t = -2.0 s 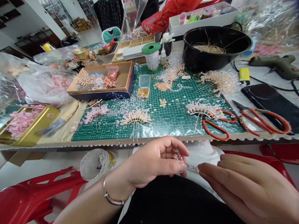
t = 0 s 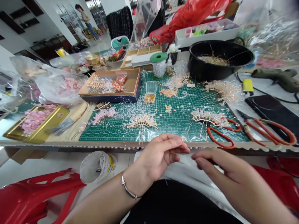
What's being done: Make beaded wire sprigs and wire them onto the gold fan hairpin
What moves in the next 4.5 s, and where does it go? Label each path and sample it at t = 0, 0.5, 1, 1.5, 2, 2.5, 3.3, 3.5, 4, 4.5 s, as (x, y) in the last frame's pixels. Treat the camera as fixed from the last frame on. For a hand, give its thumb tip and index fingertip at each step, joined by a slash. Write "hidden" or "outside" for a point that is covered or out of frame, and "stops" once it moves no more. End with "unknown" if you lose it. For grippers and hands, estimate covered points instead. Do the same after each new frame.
beaded wire sprig: (184, 144) (182, 137) (188, 145) (187, 145) (193, 154) (181, 139) (183, 138) (184, 141) (188, 145) (184, 141)
left hand: (184, 141)/(180, 144) (178, 136)/(176, 141) (191, 145)/(184, 148) (186, 144)/(184, 147) (194, 152)/(189, 156) (179, 137)/(178, 139) (184, 138)/(181, 141) (186, 140)/(182, 142) (188, 143)/(186, 146) (184, 140)/(182, 142)

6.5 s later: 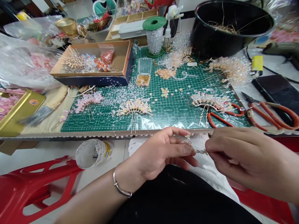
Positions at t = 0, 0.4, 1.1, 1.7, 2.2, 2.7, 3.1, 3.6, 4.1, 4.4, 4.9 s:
beaded wire sprig: (194, 149) (195, 155) (197, 156) (199, 164) (199, 163) (185, 131) (182, 128) (181, 129) (177, 129) (185, 137) (193, 153)
left hand: (200, 150)/(190, 138) (209, 157)/(192, 149) (203, 156)/(201, 144) (214, 173)/(197, 157) (219, 175)/(199, 157) (192, 133)/(178, 127) (189, 128)/(176, 124) (185, 131)/(173, 127) (184, 132)/(172, 128) (194, 143)/(180, 135) (210, 164)/(190, 145)

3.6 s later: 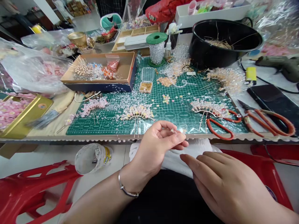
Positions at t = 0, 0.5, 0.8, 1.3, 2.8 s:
beaded wire sprig: (182, 133) (179, 133) (186, 140) (194, 155) (194, 160)
left hand: (186, 135)/(175, 131) (184, 135)/(174, 131) (194, 145)/(181, 139) (208, 164)/(190, 148) (202, 169)/(197, 161)
right hand: (196, 169)/(183, 161) (204, 174)/(195, 171) (221, 155)/(206, 146) unknown

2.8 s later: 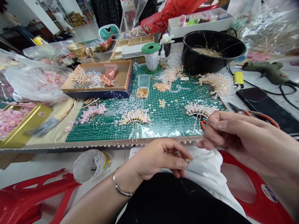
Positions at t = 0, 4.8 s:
beaded wire sprig: (186, 161) (198, 159)
left hand: (194, 168)/(190, 162) (195, 161)/(201, 161)
right hand: (211, 118)/(219, 135) (198, 163)/(201, 175)

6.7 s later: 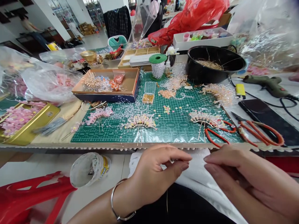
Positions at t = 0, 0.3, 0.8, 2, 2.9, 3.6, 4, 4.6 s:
beaded wire sprig: (180, 162) (181, 164) (185, 166) hidden (197, 167) (196, 164) (193, 162) (196, 167)
left hand: (190, 166)/(195, 165) (192, 171)/(191, 159) (196, 174)/(196, 169) (202, 180)/(213, 171) (203, 164)/(195, 171) (206, 171)/(199, 172) (202, 168)/(195, 171) (204, 172)/(198, 174)
right hand: (205, 169)/(203, 167) (206, 177)/(205, 180) (212, 178)/(209, 182) (206, 177)/(200, 175) (227, 181)/(206, 171) (218, 178)/(208, 177) (208, 173)/(203, 172) (207, 173)/(206, 179)

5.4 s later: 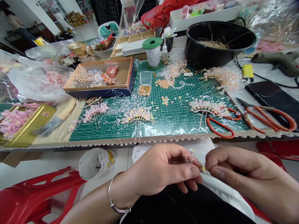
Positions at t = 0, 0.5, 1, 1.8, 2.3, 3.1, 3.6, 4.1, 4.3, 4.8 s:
beaded wire sprig: (196, 163) (196, 165) (198, 162) (203, 162) (203, 161) (198, 158) (198, 162) (198, 154) (199, 153) (196, 147)
left hand: (205, 170)/(198, 171) (208, 173)/(200, 176) (219, 171)/(200, 172) (229, 186)/(205, 166) (232, 189)/(203, 165) (222, 169)/(201, 160) (206, 165)/(200, 156) (211, 156)/(195, 145) (211, 155)/(195, 145) (207, 149)/(194, 139)

